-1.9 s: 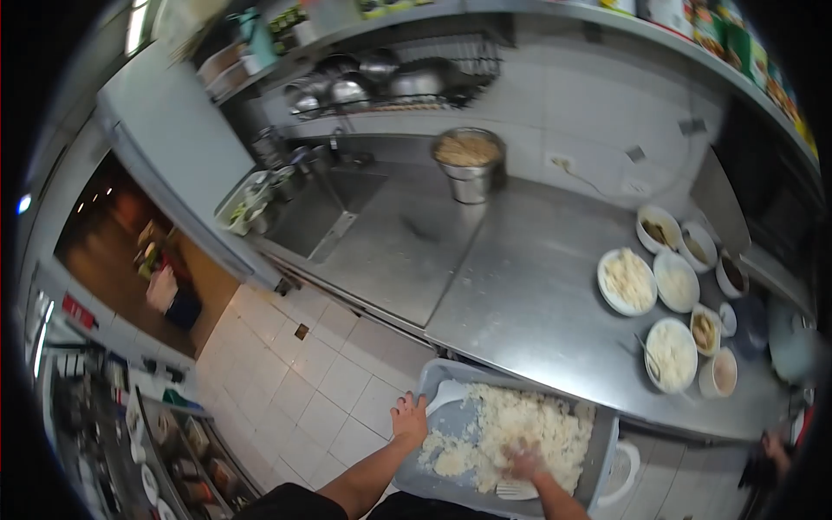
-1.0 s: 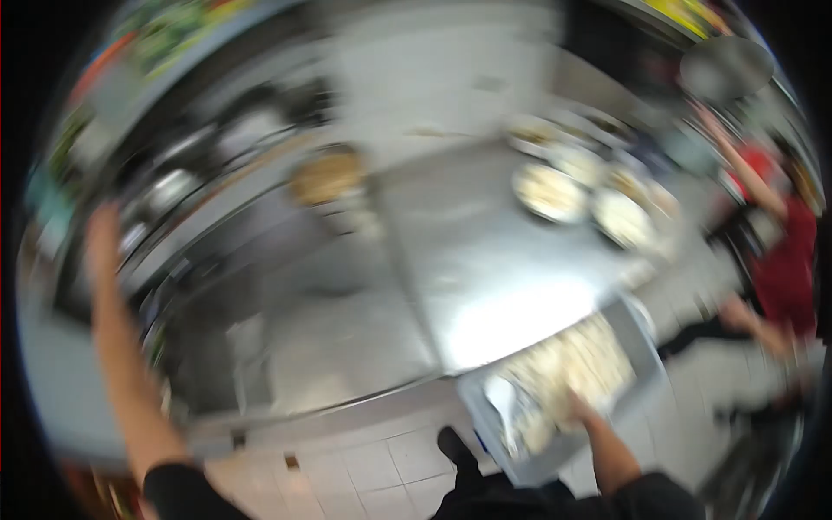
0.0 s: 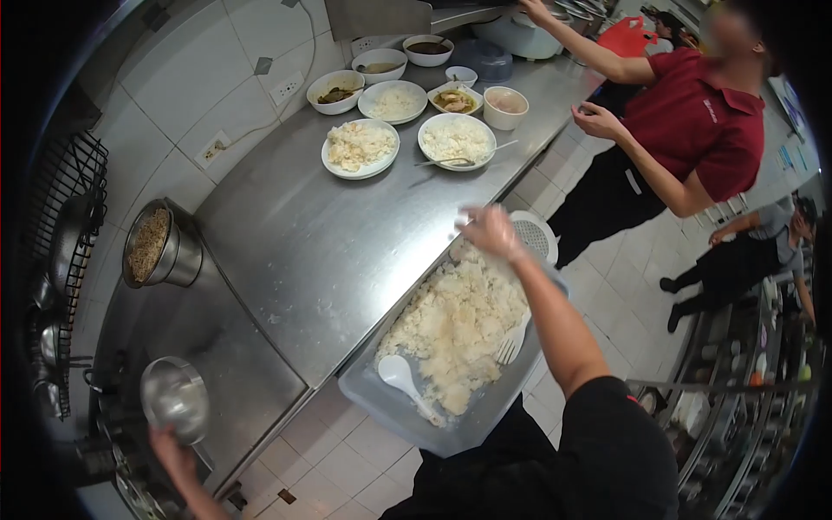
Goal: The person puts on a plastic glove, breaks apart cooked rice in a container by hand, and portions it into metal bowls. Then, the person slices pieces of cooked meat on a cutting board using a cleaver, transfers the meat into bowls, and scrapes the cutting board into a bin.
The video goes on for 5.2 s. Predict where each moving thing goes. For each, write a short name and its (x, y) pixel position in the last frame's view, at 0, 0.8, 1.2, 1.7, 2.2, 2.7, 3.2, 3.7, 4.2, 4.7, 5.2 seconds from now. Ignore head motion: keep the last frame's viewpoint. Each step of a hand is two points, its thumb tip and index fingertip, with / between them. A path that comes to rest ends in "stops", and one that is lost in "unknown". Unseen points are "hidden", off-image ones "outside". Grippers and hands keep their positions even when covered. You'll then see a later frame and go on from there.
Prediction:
small steel bowl: (174, 400) (377, 237) stops
white shallow plate: (458, 142) (458, 142) (458, 142) (458, 142) (458, 142) (458, 153) (486, 285) (411, 341) (400, 351) (472, 250) (466, 162)
metal spoon: (445, 162) (445, 162) (445, 162) (459, 160) (420, 135) (388, 117) stops
metal fork: (487, 152) (477, 162) (471, 168) (468, 161) (410, 101) (399, 116) stops
heap of cooked rice: (455, 322) (455, 322) (455, 322) (455, 322) (455, 322) (455, 322) (455, 322) (455, 322) (460, 322) (481, 339) (471, 310)
left hand: (167, 424)/(156, 413) (373, 255)/(359, 260) (440, 155)/(438, 142) (454, 165)/(452, 170) (434, 155)/(429, 158) (462, 168)/(449, 164) (472, 300)/(461, 296) (404, 356)/(396, 354) (397, 374)/(375, 353) (448, 256)/(436, 252) (449, 177)/(438, 191)
right hand: (457, 228)/(463, 212) (442, 146)/(437, 127) (483, 145)/(478, 136) (503, 160)/(503, 168) (414, 110)/(414, 113) (422, 111)/(412, 109) (495, 278)/(460, 257) (426, 365)/(392, 347) (442, 361)/(415, 351) (431, 350)/(414, 335) (436, 331)/(424, 320)

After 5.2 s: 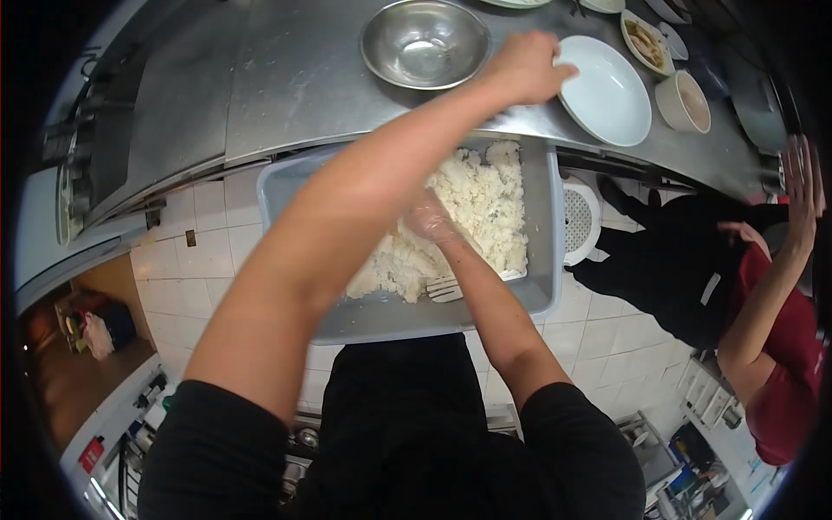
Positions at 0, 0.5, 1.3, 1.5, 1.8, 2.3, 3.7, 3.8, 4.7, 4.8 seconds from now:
small steel bowl: (424, 44) (382, 54) (310, 209) (316, 209) (318, 215) (318, 215) (321, 234) (311, 227) (315, 220) (314, 221)
heap of cooked rice: (455, 221) (404, 221) (418, 234) (405, 241) (412, 236) (404, 233) (410, 234) (403, 232) (414, 234) (412, 235)
left hand: (566, 69)/(535, 71) (311, 70)/(305, 60) (256, 225)/(254, 222) (263, 228)/(263, 225) (270, 228)/(270, 226) (272, 225)/(269, 221) (271, 241)/(267, 243) (265, 237)/(264, 242) stops
right hand: (391, 207)/(392, 185) (338, 213)/(352, 178) (365, 258)/(380, 236) (363, 211)/(387, 180) (400, 192)/(410, 171) (387, 191)/(416, 185) (379, 192)/(396, 178) (381, 192)/(393, 174) (377, 246)/(377, 223) (379, 245)/(385, 218)

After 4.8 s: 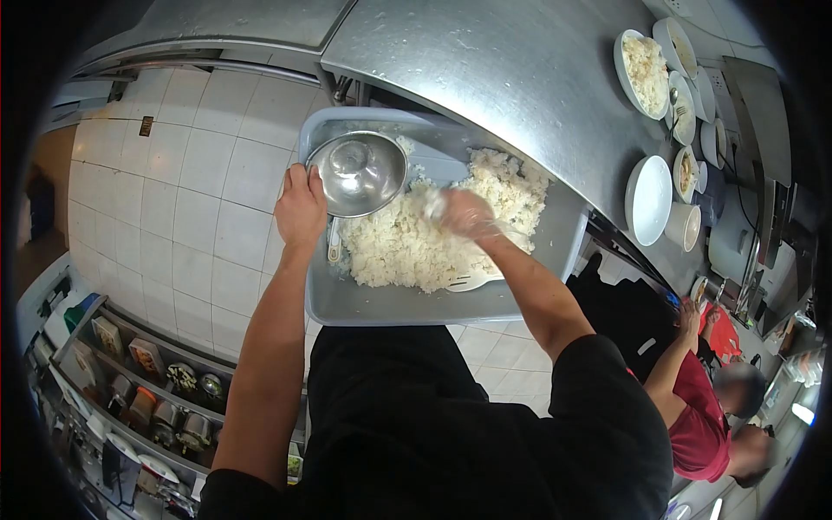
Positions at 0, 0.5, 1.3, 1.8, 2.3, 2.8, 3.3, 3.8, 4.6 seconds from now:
small steel bowl: (356, 173) (356, 173) (359, 175) (356, 171) (297, 145) (296, 142) (311, 142) (314, 167) (294, 272)
heap of cooked rice: (442, 227) (439, 228) (453, 233) (431, 233) (414, 218) (406, 212) (445, 220) (450, 229) (426, 229)
left hand: (317, 169)/(306, 177) (316, 170)/(305, 179) (317, 169)/(307, 176) (312, 163)/(302, 172) (280, 156)/(280, 154) (278, 152)/(278, 151) (284, 149)/(282, 154) (285, 182)/(287, 178) (267, 256)/(276, 249)
right hand: (430, 232)/(435, 204) (445, 186)/(454, 181) (401, 279)/(387, 263) (400, 187)/(427, 171) (417, 220)/(420, 194) (390, 165)/(391, 146) (355, 286)/(357, 264) (391, 259)/(401, 245) (364, 227)/(373, 218)

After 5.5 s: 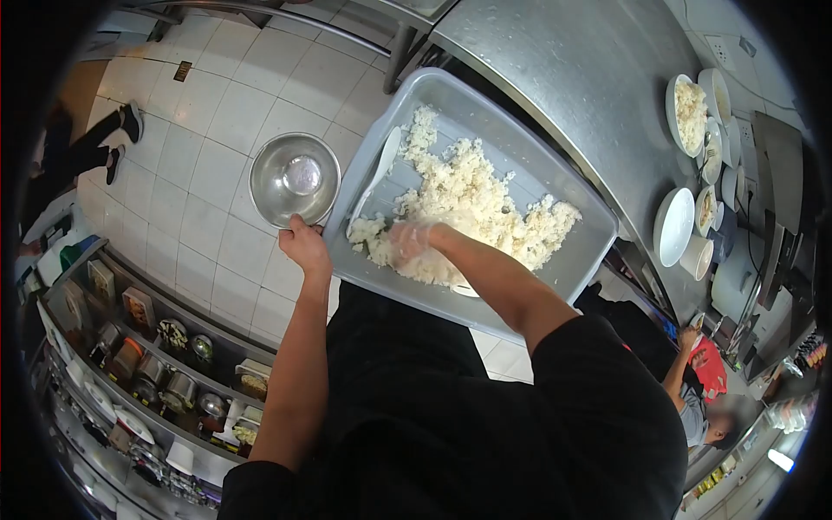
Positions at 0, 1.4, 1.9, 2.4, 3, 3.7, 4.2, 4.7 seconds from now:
small steel bowl: (295, 181) (294, 192) (285, 201) (300, 213) (291, 214) (280, 225) (305, 222) (304, 210)
left hand: (295, 214)/(302, 219) (296, 225)/(302, 222) (273, 235)/(273, 225) (291, 250)/(289, 242) (280, 251)/(280, 239) (265, 263)/(265, 251) (288, 257)/(288, 247) (305, 248)/(308, 244)
right hand: (395, 263)/(400, 254) (390, 218)/(383, 207) (445, 192)/(455, 163) (442, 173)/(446, 145) (401, 219)/(405, 215) (412, 218)/(414, 190) (451, 174)/(465, 162) (374, 245)/(369, 243)

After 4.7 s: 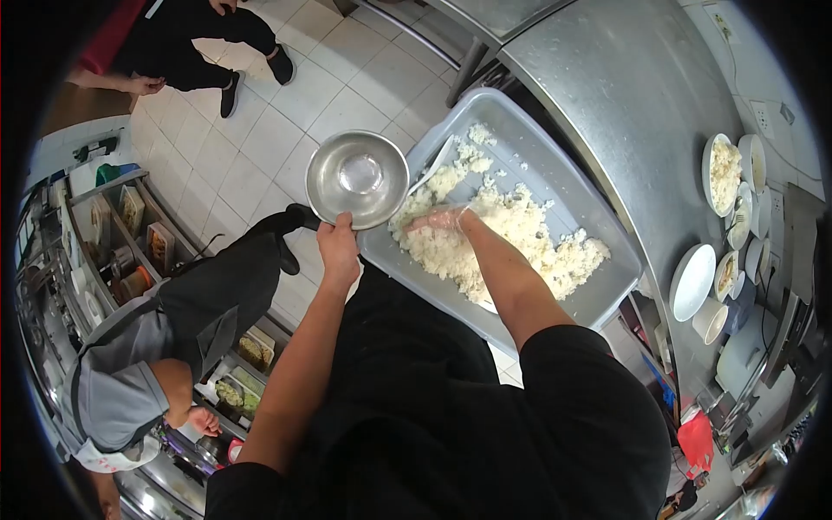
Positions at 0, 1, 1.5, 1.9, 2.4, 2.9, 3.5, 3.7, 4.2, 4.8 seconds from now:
small steel bowl: (356, 179) (461, 226) (453, 206) (438, 218) (429, 225) (461, 216) (458, 214) (456, 205) (405, 214) (209, 479)
heap of cooked rice: (494, 240) (512, 260) (523, 245) (521, 255) (505, 252) (521, 259) stops
left hand: (348, 213)/(351, 211) (443, 215)/(460, 185) (429, 211)/(439, 182) (415, 227)/(421, 193) (409, 242)/(407, 208) (434, 226)/(440, 194) (432, 225)/(439, 192) (427, 223)/(432, 189) (375, 238)/(364, 198) (218, 480)/(218, 484)
right hand: (410, 232)/(405, 231) (478, 200)/(470, 206) (467, 234)/(459, 206) (485, 219)/(481, 208) (482, 206)/(476, 193) (483, 212)/(482, 204) (479, 207)/(485, 170) (449, 238)/(448, 192) (373, 242)/(380, 186) (252, 251)/(269, 242)

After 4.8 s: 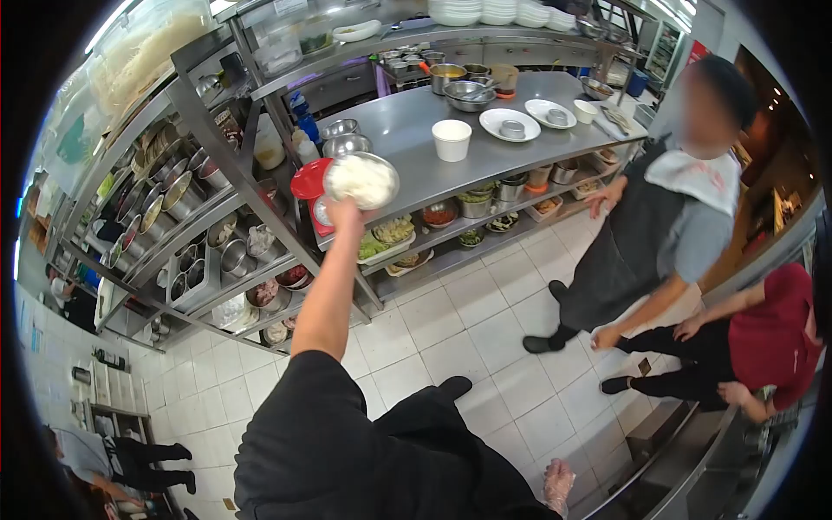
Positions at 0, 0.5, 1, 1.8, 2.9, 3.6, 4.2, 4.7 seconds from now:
small steel bowl: (361, 182) (313, 172) (314, 173) (482, 199) outside outside (586, 310) (568, 208)
left hand: (354, 200)/(344, 186) (302, 187)/(302, 182) (303, 187)/(301, 183) (457, 202)/(454, 193) outside outside (574, 302)/(572, 297) (563, 211)/(556, 208)
right hand: (560, 460)/(554, 466) (546, 405)/(543, 413) (552, 430)/(549, 439) (551, 262)/(558, 244) outside outside (616, 460)/(617, 460) (588, 180)/(587, 180)

